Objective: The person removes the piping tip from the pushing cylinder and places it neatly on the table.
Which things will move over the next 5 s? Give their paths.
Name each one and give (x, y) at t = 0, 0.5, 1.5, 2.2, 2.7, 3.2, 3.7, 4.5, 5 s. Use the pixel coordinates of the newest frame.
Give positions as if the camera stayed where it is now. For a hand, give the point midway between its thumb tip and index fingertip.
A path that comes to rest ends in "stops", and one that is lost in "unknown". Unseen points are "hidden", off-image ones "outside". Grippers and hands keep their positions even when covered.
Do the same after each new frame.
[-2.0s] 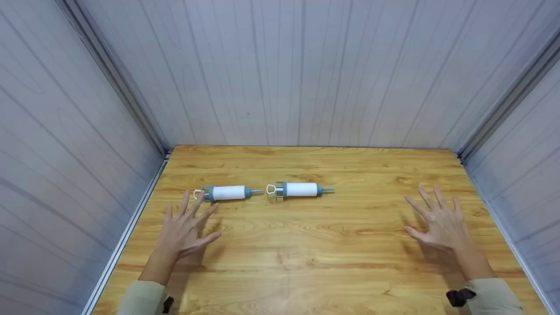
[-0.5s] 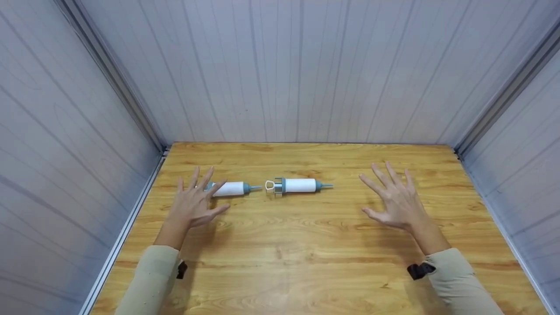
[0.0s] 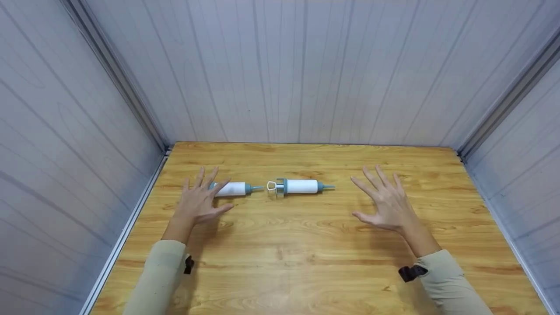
white piping syringe cylinder: (230, 189) (230, 189) (230, 189) (229, 189) (227, 188) (228, 185) (234, 182) (255, 178) (267, 177)
teal piping tip: (252, 188) (252, 188) (252, 188) (251, 189) (249, 187) (250, 181) (257, 177) (280, 172) (294, 171)
left hand: (227, 190) (232, 189) (224, 188) (219, 189) (216, 187) (218, 184) (225, 183) (247, 180) (260, 180)
right hand: (349, 194) (342, 194) (344, 193) (351, 186) (352, 182) (345, 185) stops

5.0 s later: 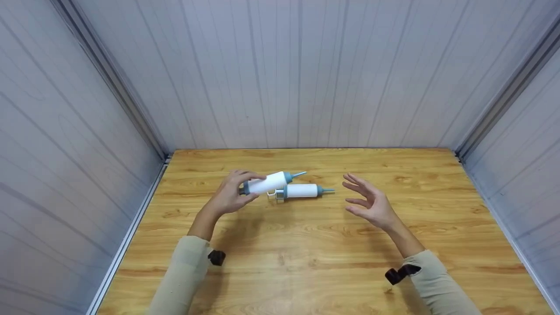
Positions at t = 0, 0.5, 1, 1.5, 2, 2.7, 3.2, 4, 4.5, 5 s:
white piping syringe cylinder: (267, 183) (284, 188) (297, 191) (305, 197) (308, 199) (311, 200) (312, 203) (311, 208) stops
teal piping tip: (293, 176) (311, 183) (326, 189) (335, 196) (337, 199) (340, 201) (343, 202) (342, 208) stops
left hand: (260, 186) (276, 190) (289, 193) (297, 199) (299, 200) (300, 202) (302, 204) (300, 210) stops
right hand: (346, 190) (342, 190) (336, 190) (333, 193) (328, 198) (331, 200) (333, 201) (332, 207) stops

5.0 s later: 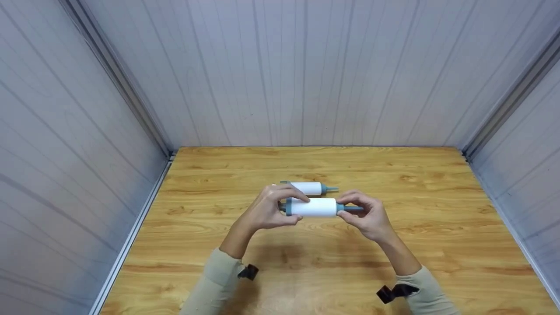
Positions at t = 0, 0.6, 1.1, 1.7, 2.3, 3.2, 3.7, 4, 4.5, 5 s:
right hand: (336, 207) (335, 209) (338, 206) (339, 196) stops

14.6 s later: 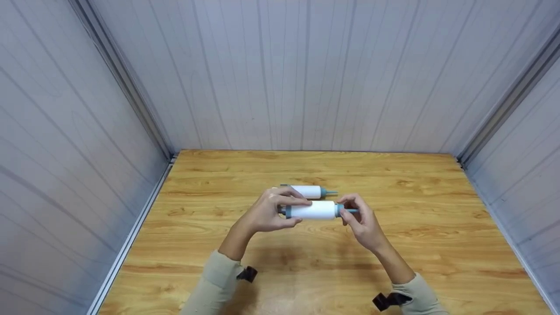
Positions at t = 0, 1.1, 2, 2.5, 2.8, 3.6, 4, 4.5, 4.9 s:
white piping syringe cylinder: (312, 210) (312, 208) (293, 202) (281, 193) (275, 190) (263, 200) (261, 209) (260, 215) (259, 216)
left hand: (303, 210) (303, 209) (283, 202) (272, 195) (265, 192) (253, 202) (252, 210) (250, 217) (249, 217)

